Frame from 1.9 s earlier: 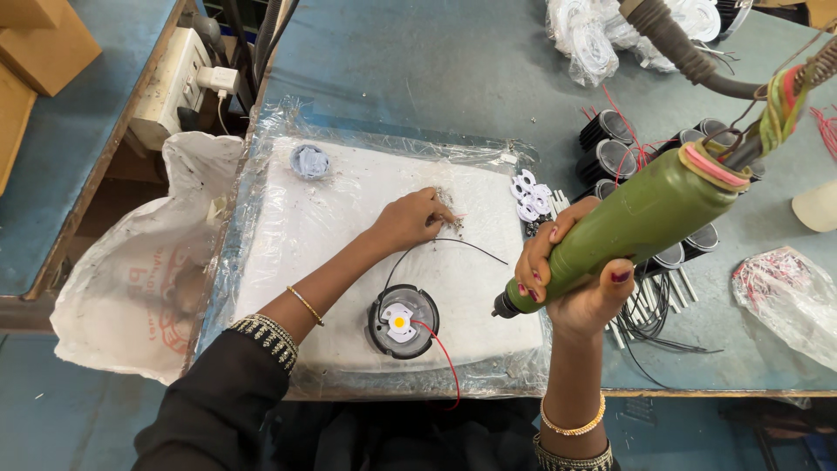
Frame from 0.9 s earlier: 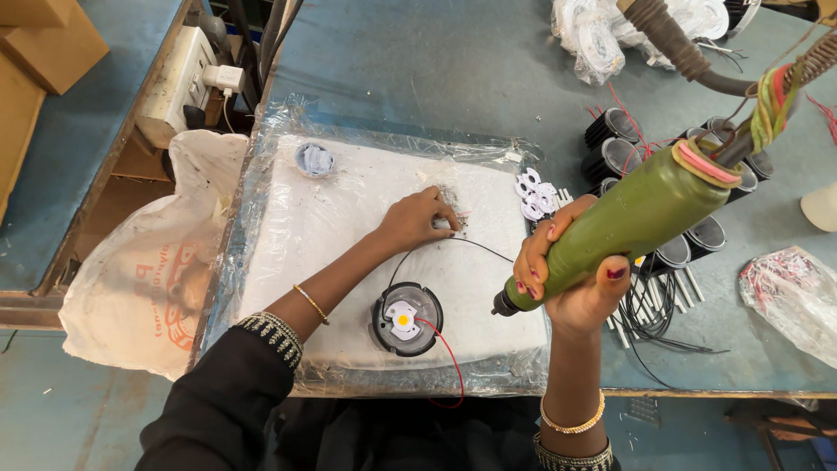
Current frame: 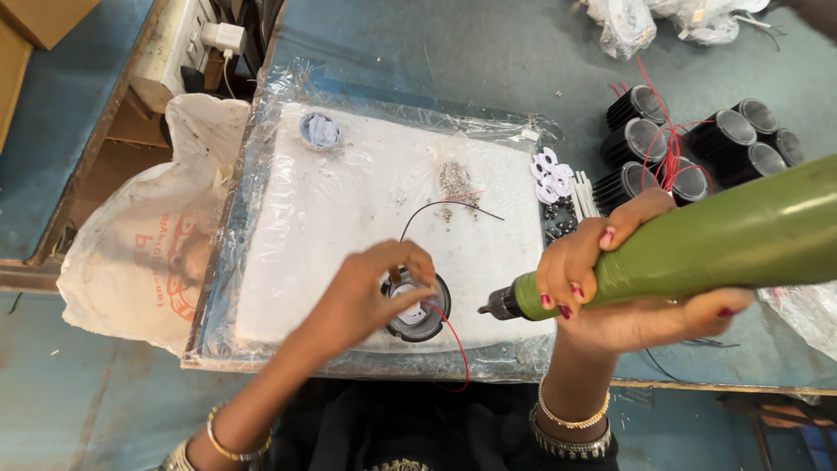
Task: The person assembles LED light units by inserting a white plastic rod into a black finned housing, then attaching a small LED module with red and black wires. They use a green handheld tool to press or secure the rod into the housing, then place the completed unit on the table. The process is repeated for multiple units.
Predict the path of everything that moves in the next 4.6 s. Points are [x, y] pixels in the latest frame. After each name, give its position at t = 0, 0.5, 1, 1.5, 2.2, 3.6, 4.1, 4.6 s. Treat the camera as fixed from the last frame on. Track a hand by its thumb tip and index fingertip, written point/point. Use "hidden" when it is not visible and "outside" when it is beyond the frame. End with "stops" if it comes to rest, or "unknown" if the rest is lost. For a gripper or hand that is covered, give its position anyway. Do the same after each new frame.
green electric screwdriver: [693, 246] [649, 238] [609, 256] [554, 282] [547, 287] [558, 236] [505, 231] [512, 233]
small metal screw: [435, 293] [443, 311] hidden hidden hidden hidden hidden hidden
left hand: [434, 298]/[429, 278] [434, 320]/[439, 285] [430, 324]/[444, 282] [404, 325]/[440, 276] [417, 298]/[423, 293] [403, 342]/[374, 233] [418, 343]/[411, 266] [421, 344]/[413, 266]
right hand: [776, 313]/[618, 244] [713, 301]/[566, 236] [630, 315]/[530, 253] [558, 333]/[495, 274] [551, 339]/[492, 277] [567, 285]/[498, 237] [514, 271]/[459, 232] [472, 255]/[472, 233]

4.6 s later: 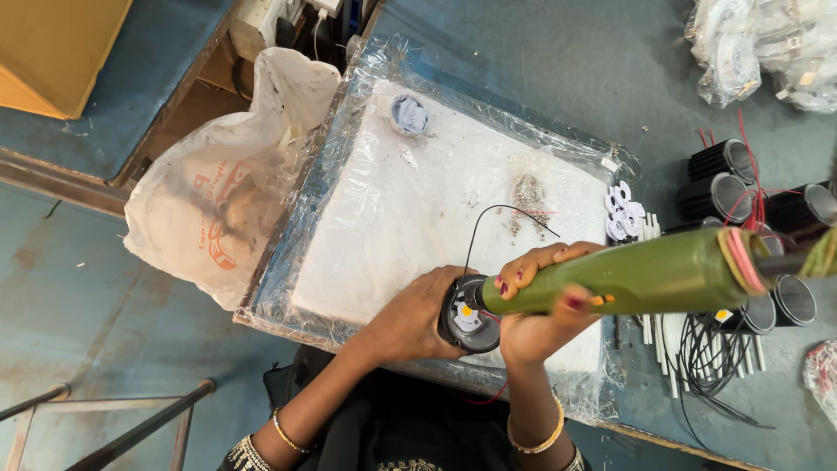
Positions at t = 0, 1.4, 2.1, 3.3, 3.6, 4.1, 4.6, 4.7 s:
green electric screwdriver: [628, 279] [763, 58] stops
black finned housing with wired LED module: [471, 314] [464, 314] [459, 292] [457, 290] [460, 292] [467, 313] [474, 308] [483, 310]
left hand: [464, 354]/[473, 274] [450, 350]/[481, 280] [436, 289]/[461, 234] [433, 267]/[457, 246] [438, 273]/[459, 248] [461, 326]/[474, 265] [463, 312]/[478, 253] [460, 305]/[480, 252]
right hand: [572, 288]/[562, 262] [524, 302]/[554, 257] [510, 305]/[509, 269] [497, 366]/[495, 403] [501, 362]/[498, 401] [485, 329]/[473, 364] [519, 335]/[509, 309] [548, 338]/[543, 307]

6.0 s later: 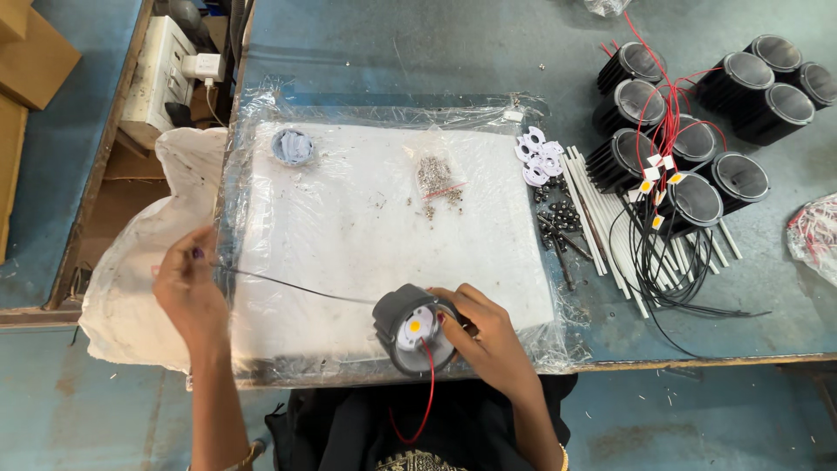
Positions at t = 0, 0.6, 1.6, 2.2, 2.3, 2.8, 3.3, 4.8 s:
black finned housing with wired LED module: [415, 328] [423, 322] stops
left hand: [204, 247]/[201, 225] [398, 320]/[396, 282] [413, 322]/[414, 286] [412, 318]/[412, 282] [409, 320]/[408, 285] [403, 321]/[405, 286] [403, 318]/[405, 284] [405, 324]/[408, 286]
right hand: [442, 318]/[429, 293] [443, 311]/[436, 287] [456, 369]/[435, 357] [629, 310]/[606, 313] [610, 316]/[589, 337] [455, 429]/[422, 434] [506, 369]/[467, 355] [474, 345]/[466, 380]

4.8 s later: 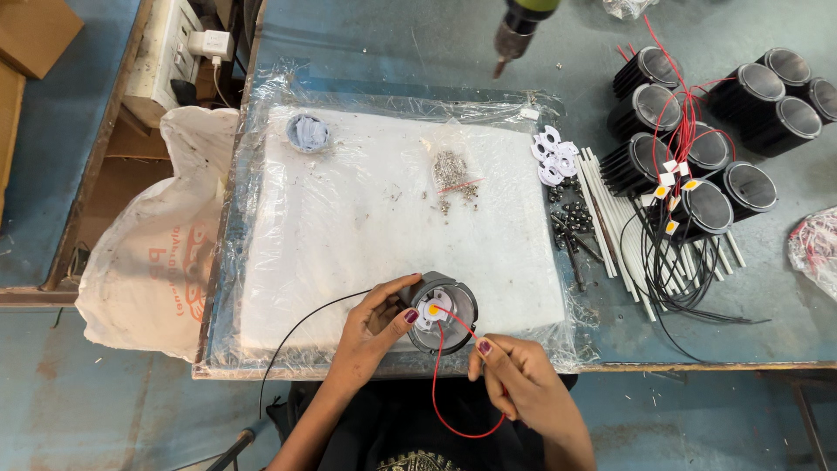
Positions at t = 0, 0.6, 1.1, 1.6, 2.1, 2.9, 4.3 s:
black finned housing with wired LED module: [439, 314] [442, 316] [448, 322] [442, 312] [442, 314] [451, 307] [441, 349]
left hand: [417, 318]/[419, 280] [424, 330]/[425, 286] [403, 312]/[415, 301] [397, 297]/[400, 287] [392, 267]/[392, 258] [418, 357]/[406, 286] [425, 374]/[434, 289]
right hand: [485, 341]/[475, 376] [459, 329]/[451, 359] [459, 333]/[456, 359] [477, 311]/[465, 313] [464, 301]/[458, 272] [478, 297]/[475, 266] [447, 287]/[428, 294]

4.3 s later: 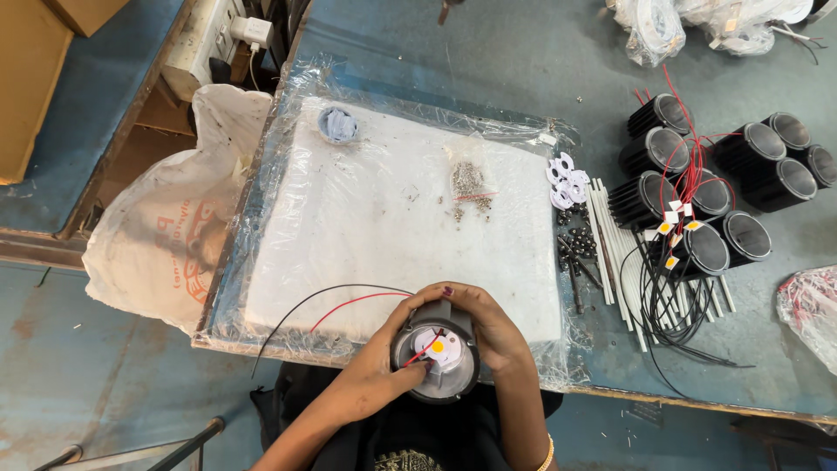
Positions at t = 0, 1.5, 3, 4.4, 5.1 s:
black finned housing with wired LED module: [437, 352] [407, 370] [426, 358] stops
left hand: [420, 373]/[438, 292] [393, 399]/[421, 310] [402, 348]/[419, 312] [405, 342]/[413, 315] [400, 351]/[415, 316]
right hand: [449, 293]/[429, 298] [448, 325]/[425, 332] [485, 293]/[463, 303] [463, 326]/[456, 316] [463, 324]/[465, 327]

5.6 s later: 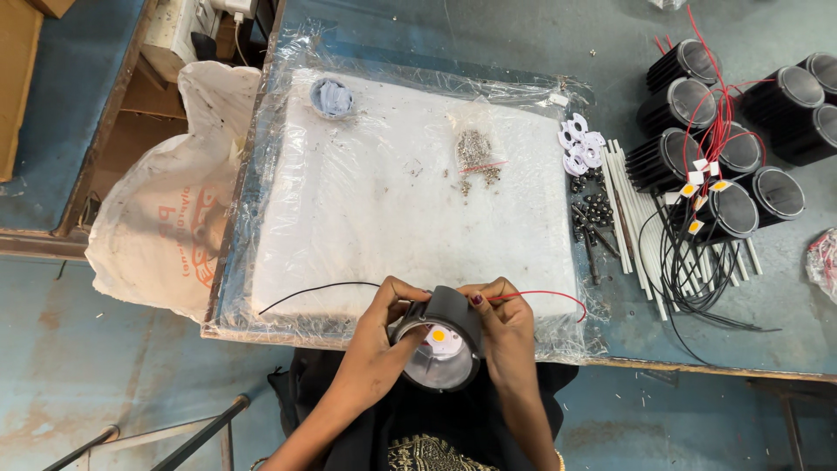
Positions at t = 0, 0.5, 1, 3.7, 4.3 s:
black finned housing with wired LED module: [441, 340] [439, 331] [446, 340] [420, 285] [425, 277]
left hand: [425, 330]/[425, 304] [424, 319]/[420, 296] [421, 343]/[421, 306] [435, 274]/[442, 296] [430, 272]/[437, 299]
right hand: [477, 294]/[474, 299] [482, 276]/[482, 288] [484, 287]/[462, 298] unknown

